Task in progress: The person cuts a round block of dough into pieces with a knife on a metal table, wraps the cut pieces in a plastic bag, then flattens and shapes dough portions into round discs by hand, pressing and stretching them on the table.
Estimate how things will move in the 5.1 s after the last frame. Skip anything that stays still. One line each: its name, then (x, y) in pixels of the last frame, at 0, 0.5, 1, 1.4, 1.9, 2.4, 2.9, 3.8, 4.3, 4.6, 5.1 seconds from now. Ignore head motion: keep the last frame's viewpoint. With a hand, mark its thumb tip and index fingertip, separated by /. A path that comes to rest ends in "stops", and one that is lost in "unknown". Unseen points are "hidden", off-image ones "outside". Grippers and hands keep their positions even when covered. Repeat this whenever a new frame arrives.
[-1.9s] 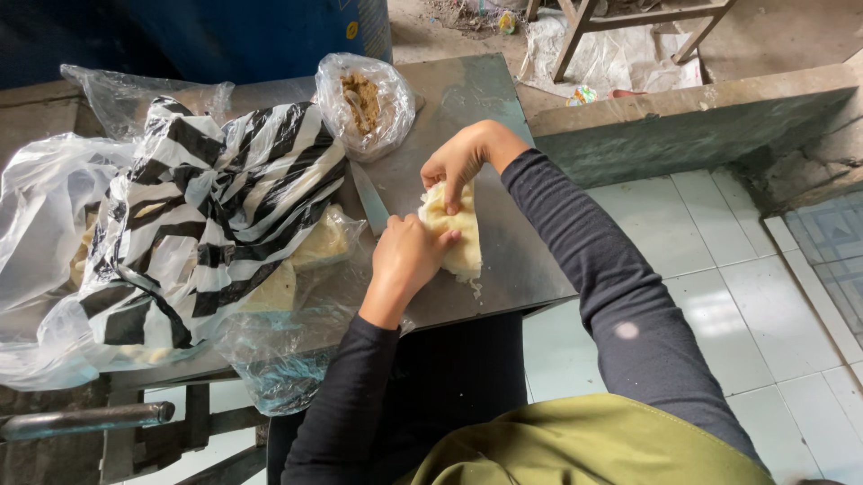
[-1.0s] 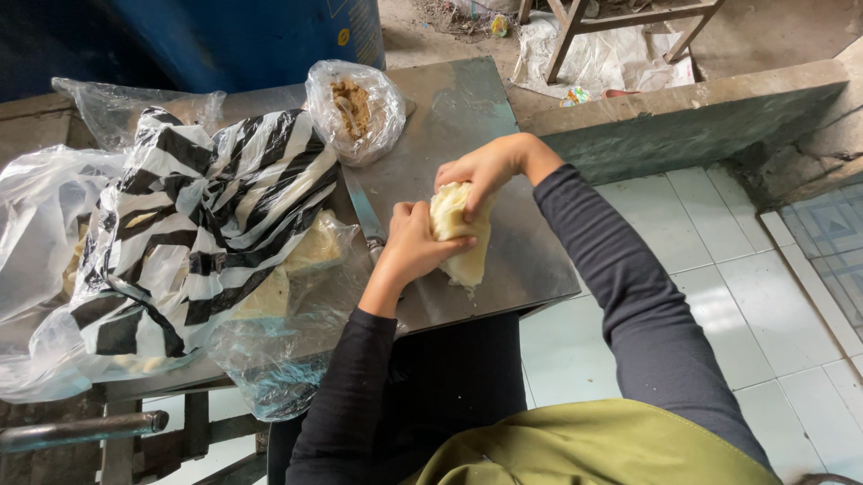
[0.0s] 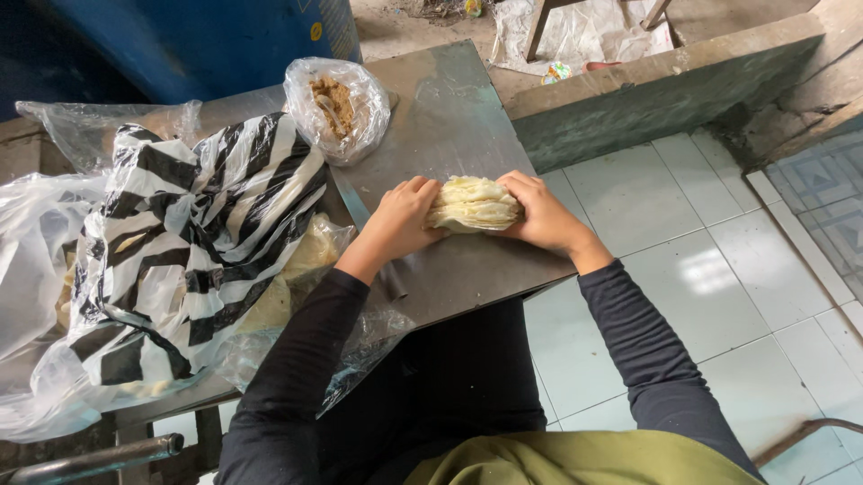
pale dough stack: (473, 205) (451, 211) (431, 215) (452, 206) (479, 199) (477, 196) (449, 217) (449, 217) (446, 220) (448, 211) (439, 201)
steel kitchen knife: (364, 226) (364, 226) (364, 226) (364, 226) (364, 226) (364, 226) (364, 226) (474, 244) (468, 228) (467, 222) (454, 214)
left hand: (446, 236)/(440, 195) (424, 227)/(399, 205) (421, 247)/(398, 194) (436, 235)/(432, 208) (448, 236)/(449, 208) (442, 225)/(450, 206) (435, 259)/(435, 223) (378, 196)/(372, 157) (413, 237)/(477, 207) (413, 231)/(477, 201) (406, 225)/(467, 197)
right hand: (487, 231)/(492, 198) (470, 196)/(477, 187) (481, 240)/(461, 207) (495, 228)/(481, 200) (511, 198)/(502, 186) (517, 200)/(508, 190) (513, 212)/(498, 190) (487, 303)/(483, 259) (470, 274)/(465, 235) (470, 269)/(465, 226) (449, 252)/(446, 207)

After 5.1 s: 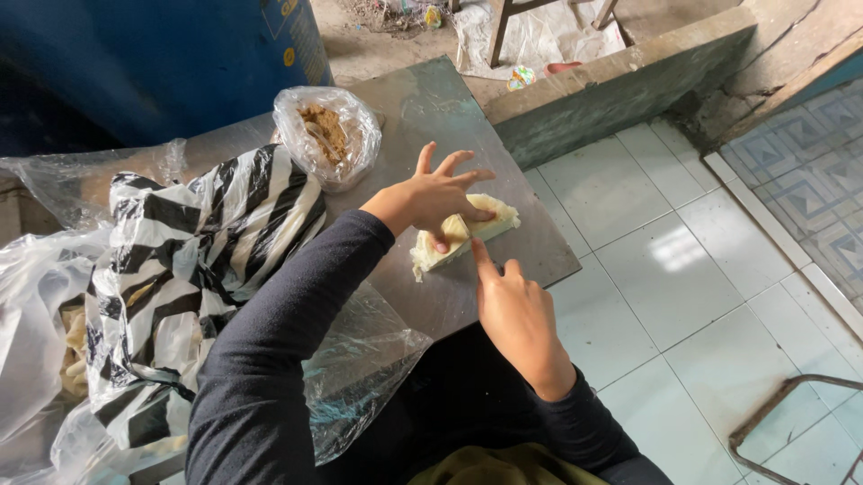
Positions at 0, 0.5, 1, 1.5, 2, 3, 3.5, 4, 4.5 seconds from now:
pale dough stack: (462, 232) (471, 240) (471, 235) (466, 233) (466, 235) (473, 242) (468, 243) (476, 254) (466, 256)
steel kitchen knife: (473, 240) (484, 256) (471, 233) (468, 228) (478, 251) (480, 243) (475, 244) (496, 278) (573, 351)
left hand: (433, 258)/(490, 225) (438, 264)/(498, 231) (437, 261)/(495, 226) (440, 264)/(490, 228) (432, 264)/(488, 231) (441, 267)/(495, 232) (436, 269)/(490, 236) (443, 278)/(502, 244) (444, 275)/(503, 231)
right hand: (484, 284)/(476, 240) (506, 315)/(498, 270) (484, 269)/(477, 227) (474, 269)/(471, 226) (491, 298)/(486, 258) (489, 285)/(487, 251) (480, 281)/(480, 248) (515, 327)/(509, 288) (617, 391)/(599, 354)

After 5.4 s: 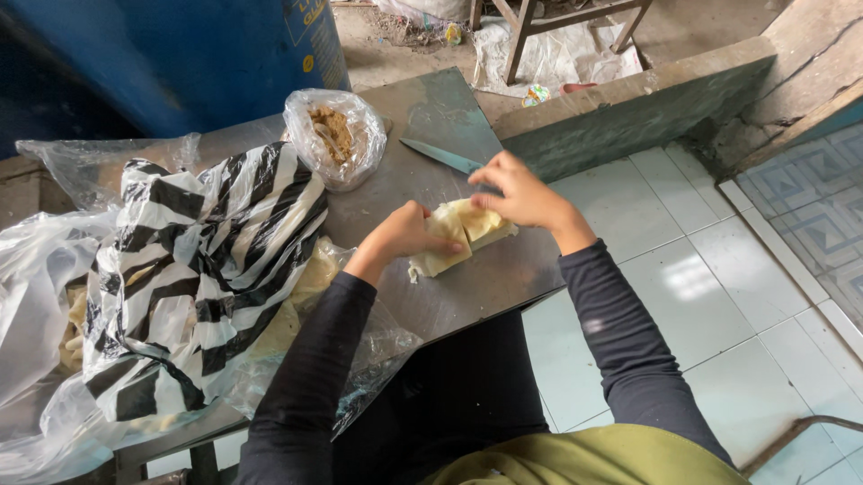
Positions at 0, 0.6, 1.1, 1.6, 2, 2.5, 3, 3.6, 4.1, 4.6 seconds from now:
pale dough stack: (440, 245) (421, 242) (420, 242) (421, 246) (419, 248) (414, 251) (395, 220) (459, 278) (451, 464) (429, 477)
steel kitchen knife: (456, 160) (456, 160) (470, 153) (473, 266) (465, 260) (451, 236) (430, 249) (434, 211) stops
clear plastic bag with dough pieces: (324, 327) (324, 327) (324, 327) (324, 327) (324, 327) (324, 327) (324, 327) (324, 327) (291, 383) (344, 407)
left hand: (456, 252)/(426, 223) (431, 243)/(414, 228) (431, 239)/(414, 232) (435, 235)/(416, 240) (432, 239)/(412, 243) (423, 242)/(403, 248) (405, 222)/(391, 183) (458, 275)/(426, 246) (324, 473)/(321, 465) (357, 473)/(355, 469)
right hand: (469, 201)/(470, 179) (465, 202)/(460, 182) (496, 166)/(499, 156) (492, 324)/(495, 282) (475, 316)/(477, 278) (460, 293)/(460, 256) (427, 267)/(442, 232) (465, 279)/(448, 253) (463, 480)/(437, 419) outside/(424, 440)

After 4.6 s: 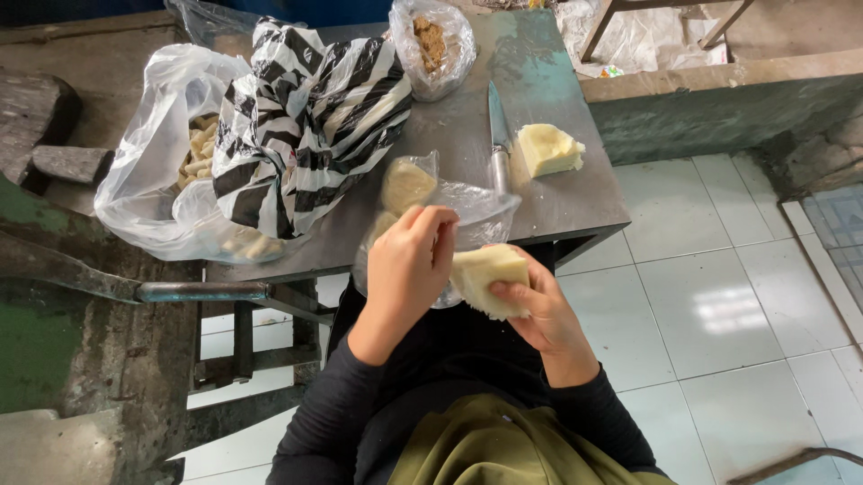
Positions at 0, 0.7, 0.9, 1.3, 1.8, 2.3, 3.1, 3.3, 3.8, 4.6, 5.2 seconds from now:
pale dough stack: (491, 279) (579, 275) (591, 273) (608, 269) (607, 263) (564, 275) (482, 395) (486, 395) (436, 407) (455, 336) (404, 328)
clear plastic bag with dough pieces: (429, 216) (446, 226) (448, 202) (425, 63) (427, 240) (426, 262) (426, 262) (426, 262) (436, 277) (448, 310) (429, 320)
left hand: (451, 228)/(450, 226) (474, 255)/(488, 218) (462, 219)/(475, 203) (427, 41)/(421, 1) (491, 307)/(443, 270) (423, 338)/(349, 311) (480, 424)/(458, 367) (430, 457)/(409, 403) (428, 395)/(416, 394) (428, 427)/(427, 429) (410, 447)/(429, 418)
right hand: (499, 288)/(490, 254) (588, 280)/(582, 252) (603, 277)/(597, 251) (623, 271)/(616, 253) (619, 265)/(614, 244) (580, 285)/(563, 247) (492, 416)/(468, 357) (494, 405)/(469, 369) (427, 421)/(425, 392) (440, 360)/(468, 321) (403, 345)/(398, 305)

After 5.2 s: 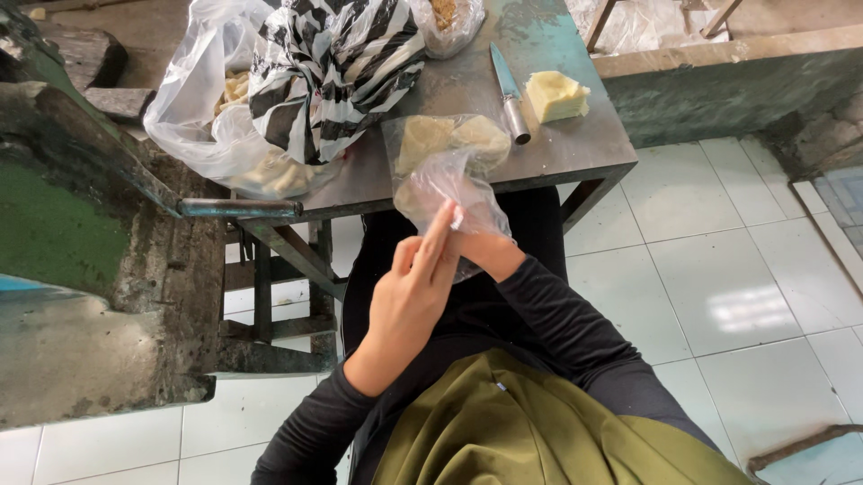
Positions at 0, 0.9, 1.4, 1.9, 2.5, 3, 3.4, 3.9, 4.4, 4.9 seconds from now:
pale dough stack: (425, 195) (419, 146) (443, 140) stops
pale dough wedge: (556, 97) (556, 97) (556, 97) (556, 97) (544, 99) (566, 111) (553, 231) (446, 151) (532, 171) (517, 146)
clear plastic bag with dough pieces: (448, 179) (449, 156) (455, 146) (471, 127) (472, 129) (458, 130) (451, 133) (444, 128) (472, 134) (471, 150)
left hand: (434, 265)/(453, 222) (449, 250)/(483, 212) (440, 236)/(477, 210) (495, 185)/(520, 151) (490, 178)/(525, 142) (543, 187)/(539, 183) (526, 170)/(525, 170) (534, 148)/(537, 144) (511, 177)/(528, 137) (521, 244)/(533, 218)
right hand: (424, 209)/(419, 174) (424, 174)/(408, 121) (554, 185)/(531, 178) (543, 89)/(556, 87) (532, 103)/(547, 96) (561, 123)/(563, 100) (590, 216)/(566, 189) (460, 153)/(471, 131) (512, 180)/(526, 150) (496, 161)/(500, 145)

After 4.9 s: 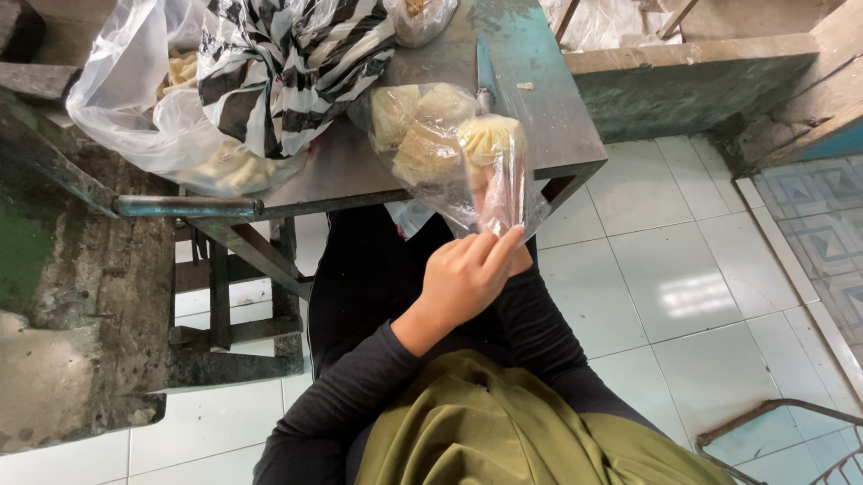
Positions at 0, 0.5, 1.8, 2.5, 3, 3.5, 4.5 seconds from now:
pale dough stack: (425, 156) (425, 156) (425, 156) (425, 156) (419, 145) (412, 144) (406, 154)
pale dough wedge: (491, 143) (490, 141) (472, 122) (466, 119) (455, 127) (450, 127) (457, 134)
clear plastic bag with dough pieces: (456, 155) (464, 154) (473, 148) (479, 158) (449, 154) stops
left hand: (506, 253)/(520, 228) (522, 247)/(529, 230) (515, 235)/(545, 200) (483, 188)/(468, 136) (410, 172)/(422, 148) (403, 172)/(416, 151) (452, 256)/(476, 240)
right hand: (477, 163)/(481, 146) (468, 164)/(488, 141) (468, 119)/(474, 95) (473, 134)/(480, 95) (456, 130)/(458, 96) (447, 153)/(439, 119) (465, 206)/(457, 160)

